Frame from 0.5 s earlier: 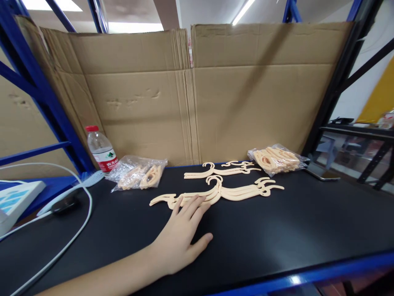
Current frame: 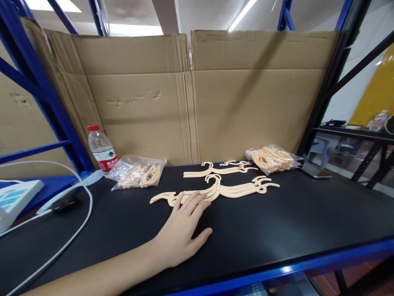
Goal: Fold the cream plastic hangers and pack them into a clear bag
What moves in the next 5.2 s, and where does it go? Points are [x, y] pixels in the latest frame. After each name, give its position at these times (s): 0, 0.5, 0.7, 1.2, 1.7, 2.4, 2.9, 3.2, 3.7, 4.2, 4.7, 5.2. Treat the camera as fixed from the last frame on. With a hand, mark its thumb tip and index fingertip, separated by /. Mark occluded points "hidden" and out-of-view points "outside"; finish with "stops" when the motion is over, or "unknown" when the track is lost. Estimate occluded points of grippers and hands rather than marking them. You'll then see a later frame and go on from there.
cream folding plastic hanger: [211, 172] [211, 172] [211, 172] [211, 172] [211, 172] [214, 160] [233, 162] [235, 164] [233, 171] [231, 177] [226, 168] [219, 185]
cream hanger end piece: [228, 163] [228, 163] [226, 163] [217, 151] [175, 181] [172, 181] [172, 177] [173, 179] [175, 180] [173, 182] [164, 192] [167, 207]
left hand: [205, 228]/[213, 206] [206, 222]/[217, 199] [204, 216]/[211, 197] [200, 207]/[206, 193] [193, 183]/[190, 194] [189, 183]/[184, 186] [188, 182]/[185, 183] [188, 186]/[183, 187] [188, 190]/[184, 191] [189, 193]/[179, 192] [187, 190]/[178, 195] [210, 247]/[222, 225]

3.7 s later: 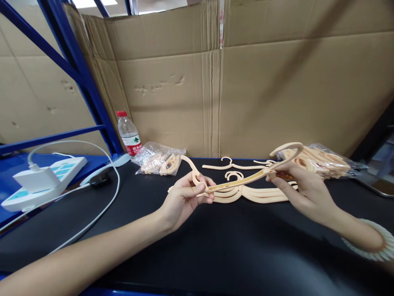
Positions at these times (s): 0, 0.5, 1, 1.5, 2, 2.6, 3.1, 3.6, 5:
cream folding plastic hanger: [268, 171] [264, 179] [257, 166] [244, 185] [246, 196] stops
cream hanger end piece: [195, 173] [192, 174] [182, 183] [184, 200] [187, 191] [187, 189] [187, 189] [187, 189] hidden
cream hanger end piece: [269, 162] [269, 162] [269, 162] [269, 162] [269, 162] [265, 160] [261, 160] [257, 157] [198, 180]
left hand: [210, 186]/[204, 187] [209, 190]/[198, 186] [207, 185]/[196, 189] [231, 256]/[246, 234] [234, 252]/[240, 217] [224, 230]/[235, 211] [217, 221]/[238, 211] [217, 222]/[236, 209] [219, 192]/[214, 187]
right hand: [273, 177]/[268, 175] [272, 184]/[267, 183] [266, 180]/[262, 165] [256, 192]/[245, 181] [255, 203]/[249, 204] [273, 159]/[267, 163] [262, 161]/[258, 162] [258, 158]/[256, 159] [233, 162]/[235, 164]

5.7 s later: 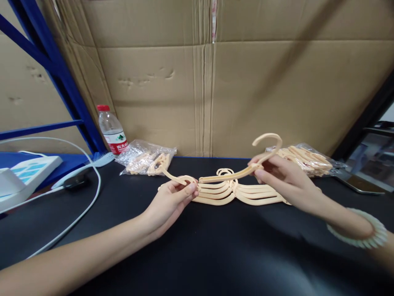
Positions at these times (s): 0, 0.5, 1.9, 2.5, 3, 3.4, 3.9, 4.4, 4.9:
cream folding plastic hanger: [255, 166] [266, 187] [267, 196] [268, 203] [262, 187] [255, 188] [241, 202] [248, 192] [257, 191]
cream hanger end piece: [179, 178] [189, 181] [189, 181] [186, 180] [174, 190] [177, 214] [174, 218] [197, 208] [198, 204]
left hand: [198, 184]/[196, 185] [203, 193]/[201, 192] [203, 193]/[200, 196] [207, 194]/[198, 196] [206, 195]/[197, 198] outside outside/[240, 261] [201, 210]/[207, 205] [200, 206]/[201, 213]
right hand: [257, 171]/[250, 167] [262, 190]/[256, 194] [264, 198]/[253, 196] [264, 209]/[257, 214] [263, 187]/[260, 184] [255, 186]/[254, 169] [241, 199]/[239, 176] [251, 188]/[253, 163] [251, 203]/[246, 202]

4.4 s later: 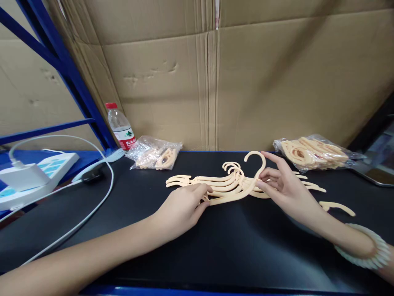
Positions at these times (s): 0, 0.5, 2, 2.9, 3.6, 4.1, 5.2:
cream folding plastic hanger: [254, 183] [263, 181] [277, 188] [281, 190] [275, 195] [276, 196] [283, 183]
cream hanger end piece: [203, 198] [204, 195] [207, 197] [217, 201] [213, 208] [218, 216] [205, 195]
left hand: [207, 201]/[213, 196] [207, 197]/[207, 203] [215, 203]/[210, 195] [216, 201]/[219, 207] [214, 208]/[215, 215] [211, 214]/[215, 222] [218, 200]/[215, 204]
right hand: [257, 179]/[260, 154] [257, 193]/[252, 191] [229, 200]/[230, 210] [229, 201]/[232, 210] [229, 207]/[233, 217] [227, 213]/[233, 227] [227, 198]/[225, 198]

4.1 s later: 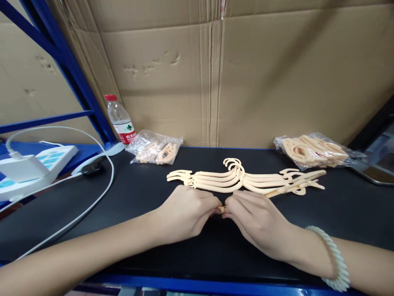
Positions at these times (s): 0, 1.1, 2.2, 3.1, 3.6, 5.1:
cream folding plastic hanger: [277, 192] [286, 179] [288, 183] [284, 188] [292, 189] [263, 179]
cream hanger end piece: [219, 210] [207, 189] [201, 176] [196, 170] [193, 172] [186, 191]
left hand: [212, 208]/[216, 216] [219, 194]/[217, 198] [211, 179]/[213, 178] [208, 172]/[205, 181] [216, 185]/[210, 188] [225, 238]/[238, 239]
right hand: [228, 207]/[233, 220] [229, 192]/[227, 192] [232, 191]/[231, 190] [229, 196]/[227, 195] [233, 192]/[232, 193] [228, 186]/[223, 195]

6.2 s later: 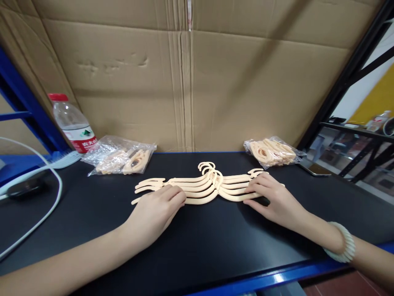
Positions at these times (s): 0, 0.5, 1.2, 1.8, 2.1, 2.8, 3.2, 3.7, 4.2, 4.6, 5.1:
cream folding plastic hanger: [216, 181] [214, 175] [209, 164] stops
cream folding plastic hanger: [217, 185] [214, 179] [210, 167] stops
cream folding plastic hanger: [218, 189] [216, 182] [210, 169] [209, 166] [209, 166] [209, 166] [210, 165] [209, 168] [207, 158] [215, 145] [206, 157]
cream hanger end piece: [140, 199] [150, 185] [155, 171] [163, 166] [163, 166] [163, 166] [163, 165] [159, 169] [166, 188] [153, 155] [143, 160]
cream folding plastic hanger: [214, 177] [213, 170] [208, 161] stops
cream folding plastic hanger: [212, 173] [212, 166] [208, 158] stops
left hand: [182, 200]/[182, 206] [190, 192]/[194, 176] [190, 174]/[192, 163] [191, 211]/[207, 211] [188, 209]/[205, 210] [171, 185]/[176, 175] [169, 181]/[174, 173] [170, 178]/[172, 178] [174, 187]/[169, 199] [172, 175]/[172, 167] [170, 167]/[163, 165]
right hand: [247, 200]/[246, 197] [220, 189]/[222, 169] [214, 173]/[216, 159] [215, 217]/[202, 211] [215, 209]/[202, 206] [243, 175]/[240, 174] [250, 170]/[248, 170] [242, 174]/[239, 176] [247, 166]/[243, 165] [245, 167]/[243, 163] [244, 176]/[235, 170]

